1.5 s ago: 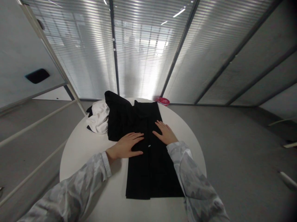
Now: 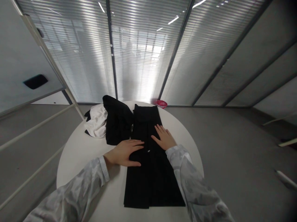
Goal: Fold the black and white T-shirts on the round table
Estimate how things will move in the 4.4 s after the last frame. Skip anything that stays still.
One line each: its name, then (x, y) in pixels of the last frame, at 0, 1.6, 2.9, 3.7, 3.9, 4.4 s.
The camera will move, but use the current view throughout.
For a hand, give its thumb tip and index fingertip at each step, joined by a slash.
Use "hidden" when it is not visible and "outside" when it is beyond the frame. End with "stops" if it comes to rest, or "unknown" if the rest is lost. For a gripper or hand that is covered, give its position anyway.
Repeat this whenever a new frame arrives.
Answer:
folded black T-shirt: (149, 154) (153, 163) (154, 165) (155, 167) (154, 167) (152, 169)
left hand: (140, 167)/(147, 148) (142, 117)/(138, 115) (149, 131)/(148, 122) (134, 162)/(140, 160) (135, 154)/(139, 155) (132, 155)/(137, 151)
right hand: (153, 136)/(154, 126) (166, 120)/(166, 121) (158, 129)/(161, 121) (179, 162)/(172, 159) (176, 159)/(170, 158) (176, 161)/(167, 154)

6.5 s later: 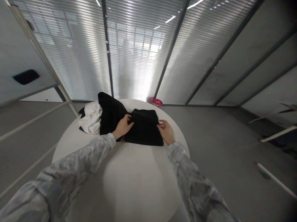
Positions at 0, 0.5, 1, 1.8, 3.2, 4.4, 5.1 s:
folded black T-shirt: (144, 128) (145, 130) (146, 135) (147, 141) (146, 139) (145, 142) (151, 132)
left hand: (133, 123)/(131, 118) (132, 138)/(127, 133) (134, 141)/(128, 141) (134, 119)/(132, 124) (141, 167)/(147, 146) (143, 139)/(140, 127) (139, 149)/(142, 140)
right hand: (158, 124)/(160, 121) (160, 134)/(164, 129) (162, 141)/(163, 139) (159, 125)/(160, 127) (150, 145)/(149, 130) (150, 139)/(151, 128) (152, 137)/(152, 126)

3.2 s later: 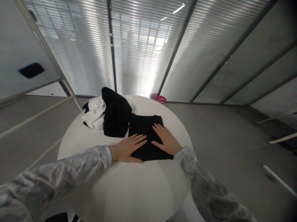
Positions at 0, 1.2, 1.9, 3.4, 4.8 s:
folded black T-shirt: (148, 137) (148, 139) (154, 130) (160, 119) (161, 118)
left hand: (143, 164)/(150, 143) (146, 136)/(143, 124) (142, 146)/(144, 137) (141, 147)/(143, 141) (121, 123)/(120, 122)
right hand: (152, 143)/(152, 127) (152, 136)/(154, 125) (155, 134)/(155, 123) (156, 124)/(158, 116) (154, 123)/(154, 117)

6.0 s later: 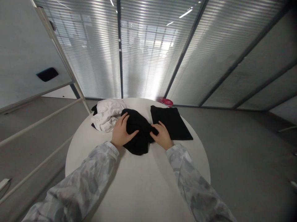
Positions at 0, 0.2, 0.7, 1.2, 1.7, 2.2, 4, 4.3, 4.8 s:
black T-shirt with pink lettering: (138, 131) (138, 132) (138, 136) (134, 137) (137, 137) (139, 148) (137, 135) (138, 134) (135, 135)
left hand: (137, 130)/(131, 116) (134, 130)/(131, 119) (129, 129)/(128, 124) (125, 127)/(125, 124) (128, 126)/(130, 128) (131, 128)/(133, 128) (108, 114)/(105, 111) (120, 119)/(112, 109) (125, 124)/(126, 115)
right hand: (151, 131)/(149, 127) (152, 132)/(149, 127) (153, 135)/(149, 128) (151, 144)/(146, 127) (155, 133)/(152, 129) (161, 127)/(161, 125) unknown

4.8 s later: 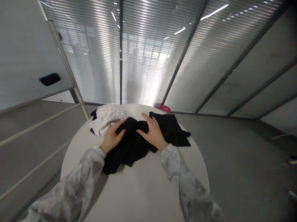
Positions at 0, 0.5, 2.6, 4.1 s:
black T-shirt with pink lettering: (135, 141) (136, 138) (145, 135) (137, 134)
left hand: (125, 129)/(126, 120) (125, 150)/(122, 131) (112, 105)/(111, 108) (121, 159)/(129, 147)
right hand: (140, 130)/(141, 116) (142, 117)/(138, 115) unknown

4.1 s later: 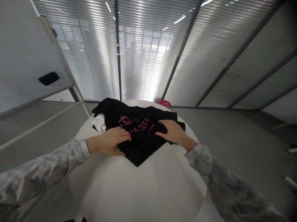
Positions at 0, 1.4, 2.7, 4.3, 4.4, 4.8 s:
black T-shirt with pink lettering: (138, 129) (136, 159) (137, 158) (139, 158) stops
left hand: (124, 153)/(131, 142) (121, 106)/(115, 103) (140, 149)/(145, 133) (147, 104)/(146, 112) (146, 104)/(144, 111) (144, 108)/(142, 109)
right hand: (159, 132)/(159, 125) (165, 117)/(169, 115) (178, 124)/(182, 122) (148, 117)/(147, 118) (147, 123)/(146, 121) (160, 131)/(161, 127)

